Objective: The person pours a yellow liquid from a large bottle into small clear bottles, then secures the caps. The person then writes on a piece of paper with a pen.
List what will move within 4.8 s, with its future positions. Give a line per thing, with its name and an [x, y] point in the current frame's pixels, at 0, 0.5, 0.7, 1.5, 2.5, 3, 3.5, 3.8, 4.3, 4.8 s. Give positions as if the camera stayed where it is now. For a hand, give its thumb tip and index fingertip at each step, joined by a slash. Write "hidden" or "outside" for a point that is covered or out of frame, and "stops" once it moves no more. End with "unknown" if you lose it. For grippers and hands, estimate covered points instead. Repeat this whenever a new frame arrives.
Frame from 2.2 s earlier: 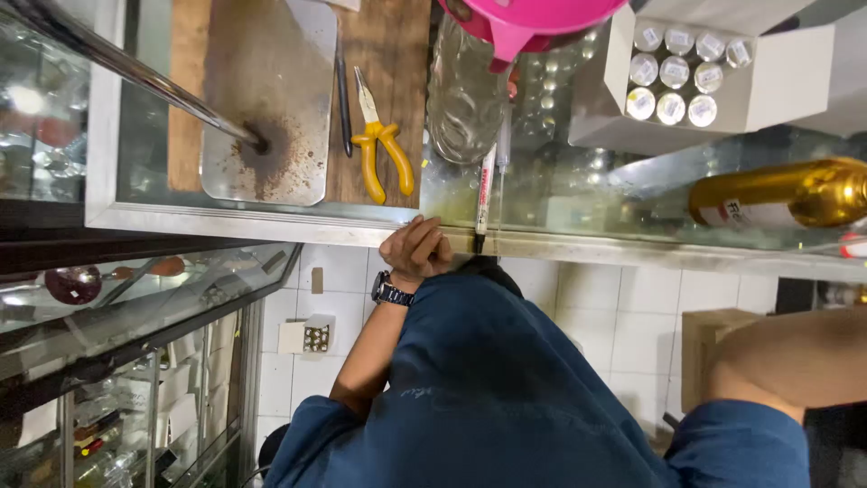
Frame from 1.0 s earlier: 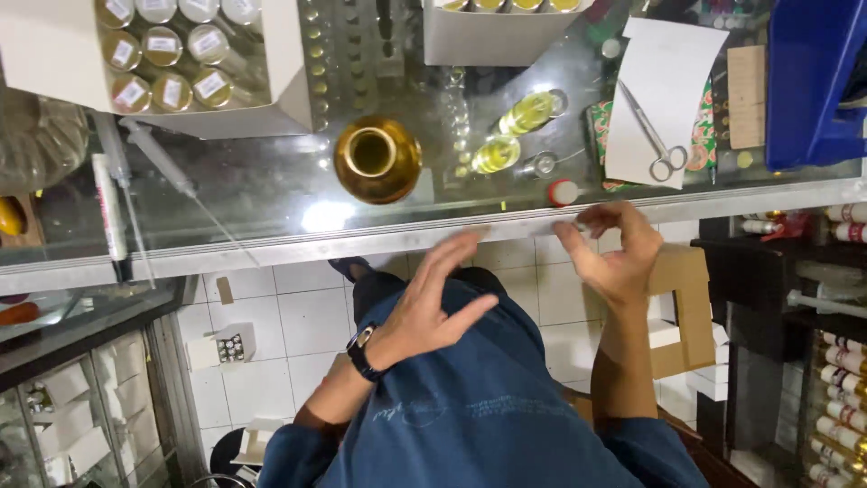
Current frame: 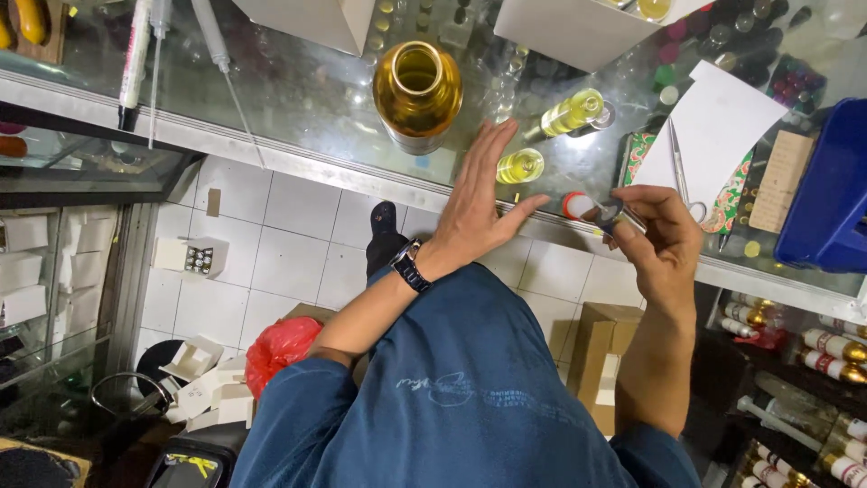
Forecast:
small clear perfume bottle: [519, 167] [521, 163] [515, 164] [514, 175] [510, 172] [482, 208] [504, 374] [517, 287] [515, 316] [505, 224]
shiny metallic perfume cap: [620, 221] [578, 166] [539, 158] hidden hidden [522, 177] stops
left hand: [547, 197]/[514, 128] [533, 176]/[525, 123] [523, 180]/[514, 137] [530, 182]/[523, 134] [514, 187]/[520, 132] [506, 227]/[486, 186] [494, 368]/[530, 356] [518, 310]/[534, 284] [510, 314]/[540, 302] [510, 237]/[513, 204]
right hand: [617, 227]/[622, 196] [561, 184]/[571, 134] [525, 193]/[524, 135] [539, 180]/[510, 146] [532, 145]/[516, 124] [526, 182]/[531, 153] [501, 408]/[538, 365] [533, 275]/[566, 298] [528, 341]/[554, 296] [524, 179]/[537, 224]

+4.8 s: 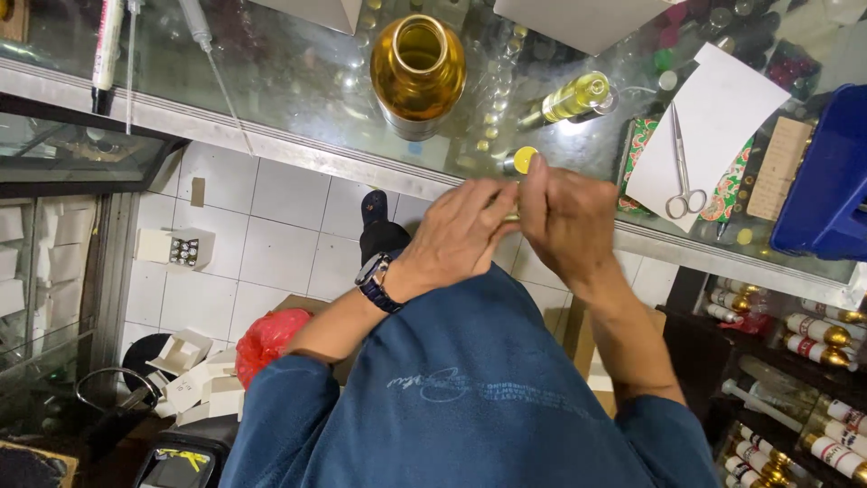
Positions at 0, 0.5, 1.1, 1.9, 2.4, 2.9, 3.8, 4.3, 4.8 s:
small clear perfume bottle: [509, 214] [471, 205] [507, 205] [546, 258] [551, 252] [569, 242] [558, 243] [565, 240] [565, 259]
shiny metallic perfume cap: [522, 160] [538, 162] [542, 186] [578, 301] [580, 299] [646, 225] [611, 260] [626, 194] [578, 187]
left hand: [514, 228]/[518, 194] [479, 224]/[464, 186] [522, 216]/[518, 185] [514, 180]/[501, 181] [515, 174]/[482, 193] [510, 175]/[477, 201] [509, 176]/[476, 201] [504, 177]/[474, 206] [501, 174]/[468, 202]
right hand: [530, 168]/[542, 215] [531, 181]/[531, 142] [533, 195]/[552, 158] [516, 267]/[542, 237] [550, 247]/[542, 226] [555, 252]/[554, 219] [549, 254]/[607, 187] [593, 238]/[560, 224] [556, 246]/[564, 190]

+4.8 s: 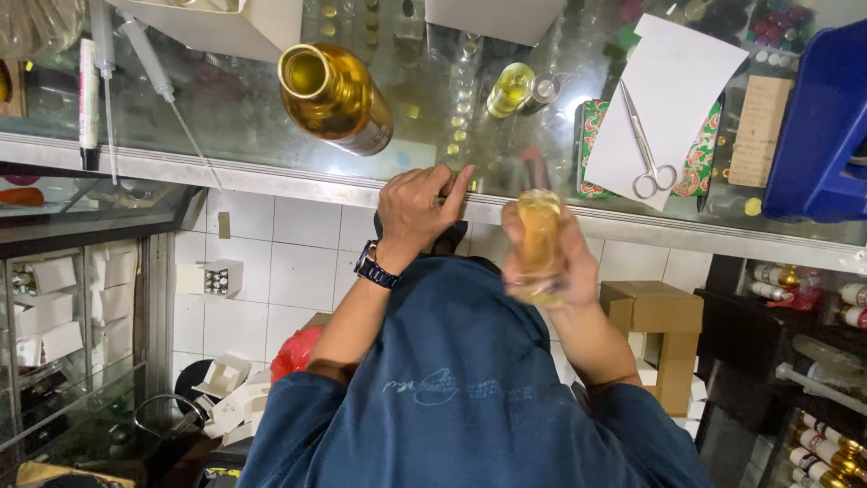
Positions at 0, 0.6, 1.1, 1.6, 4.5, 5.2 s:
small clear perfume bottle: [538, 247] [515, 292] [606, 269] [478, 220] [538, 319] [510, 358]
shiny metallic perfume cap: [536, 174] [558, 242] [624, 207] [518, 244] [624, 378] [574, 437]
red and white bottle cap: [549, 179] [549, 179] [471, 223] [310, 50] hidden hidden
left hand: [468, 170]/[440, 202] [503, 192]/[498, 171] [482, 227]/[506, 206] [345, 82]/[323, 65] [391, 118]/[471, 108] [405, 101]/[482, 97]
right hand: [526, 235]/[529, 177] [531, 314]/[523, 220] [606, 248]/[647, 207] [471, 236]/[518, 193] [521, 306]/[507, 260] [492, 311]/[470, 273]

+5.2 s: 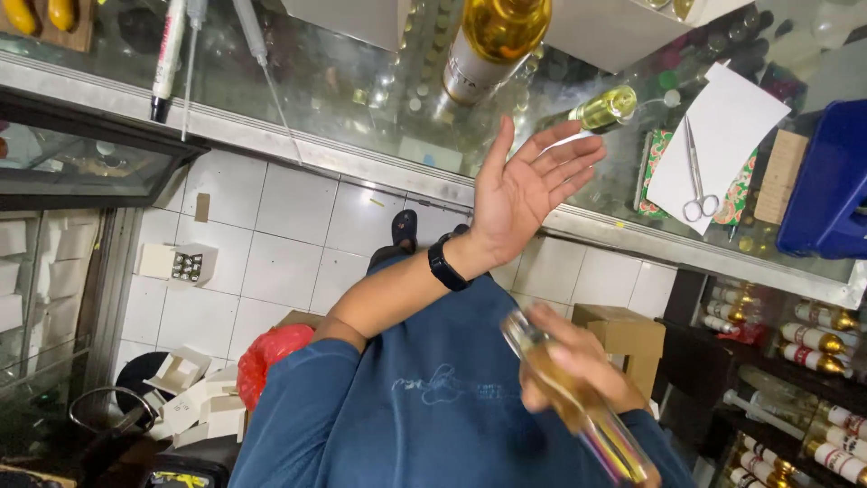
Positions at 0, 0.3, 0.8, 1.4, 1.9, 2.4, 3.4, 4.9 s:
small clear perfume bottle: [553, 370] [553, 318] [627, 228] [608, 256] [621, 231] [516, 206] [552, 137] [549, 119]
small clear perfume bottle: [604, 110] [604, 110] [604, 110] [604, 110] [604, 110] [604, 110] [604, 110] [611, 161]
shiny metallic perfume cap: [616, 450] [606, 383] [648, 176] [663, 195] [666, 170] [539, 217] [584, 123] [578, 103]
shiny metallic perfume cap: [627, 118] [627, 118] [627, 118] [627, 118] [627, 118] [627, 118] [656, 111] [667, 142]
left hand: [507, 113]/[583, 121] [498, 114]/[590, 121] [485, 243]/[496, 229] [487, 272]/[490, 254] [489, 157]/[460, 189] [505, 189]/[488, 177] [553, 151]/[546, 110] [638, 164]/[621, 114]
right hand: [540, 323]/[513, 284] [549, 329]/[541, 275] [636, 230]/[651, 193] [601, 246]/[583, 221] [603, 230]/[634, 183] [497, 228]/[520, 209] [630, 143]/[631, 99] [703, 141]/[654, 118]

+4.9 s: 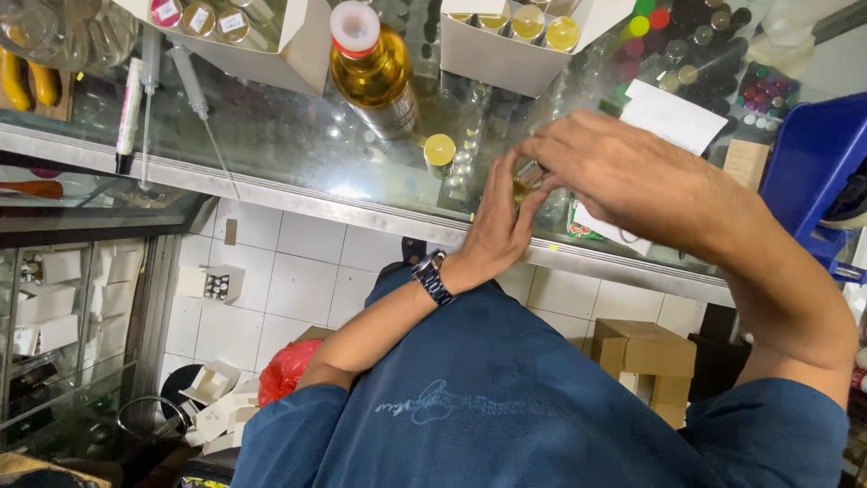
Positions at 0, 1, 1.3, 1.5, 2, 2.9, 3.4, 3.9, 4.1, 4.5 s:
small clear perfume bottle: [520, 186] [489, 235] [481, 259] [462, 307] [443, 327] [429, 247] [403, 337] [414, 288] [424, 292] [452, 221]
shiny metallic perfume cap: [532, 171] [493, 221] [471, 251] [454, 274] [434, 309] [480, 190] [439, 183] stops
left hand: [540, 189]/[522, 141] [495, 248]/[489, 211] [486, 277]/[488, 225] [469, 319]/[485, 258] [434, 338]/[455, 313] [412, 261]/[434, 224] [393, 329]/[433, 317] [391, 288]/[420, 275] [403, 290]/[426, 280] [435, 237]/[429, 199]
right hand: [583, 165]/[526, 147] [486, 257]/[518, 211] [527, 260]/[452, 239] [478, 312]/[444, 280] [443, 331]/[479, 307] [475, 198]/[509, 181] [390, 346]/[429, 341] [408, 289]/[438, 280] [433, 262]/[454, 297] [426, 222]/[457, 193]

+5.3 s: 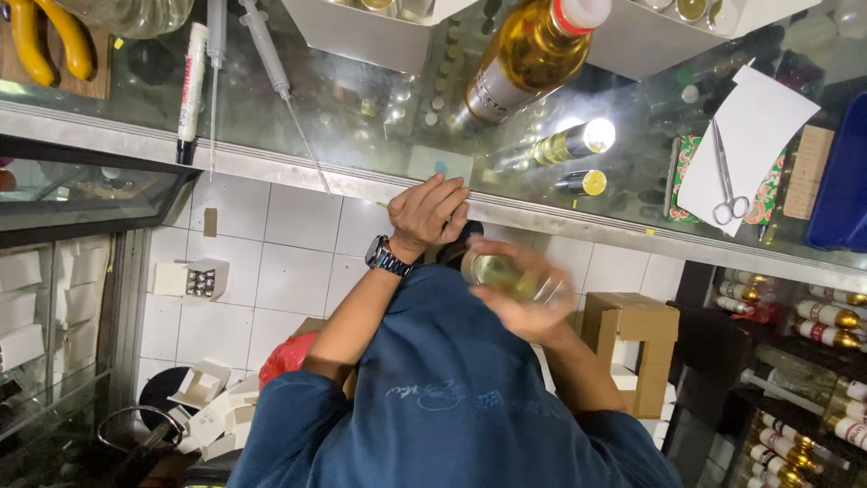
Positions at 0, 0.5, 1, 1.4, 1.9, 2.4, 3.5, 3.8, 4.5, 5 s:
small clear perfume bottle: [507, 275] [518, 270] [541, 263] [509, 267] [534, 272] [550, 262] [543, 293] [528, 293] [525, 293] [613, 268]
left hand: [468, 207]/[469, 191] [470, 207]/[472, 194] [466, 204]/[463, 192] [461, 200]/[459, 190] [456, 201]/[456, 191] [453, 203]/[455, 190] [442, 203]/[442, 188] [449, 186]/[463, 163] [440, 176]/[485, 161] [468, 195]/[464, 179]
right hand: [499, 278]/[495, 279] [487, 289]/[506, 236] [532, 267]/[533, 221] [506, 279]/[493, 233] [481, 294]/[528, 245] [531, 286]/[531, 248] [539, 313]/[567, 273] [576, 298]/[556, 279] [561, 283]/[503, 271] [625, 296]/[611, 240]

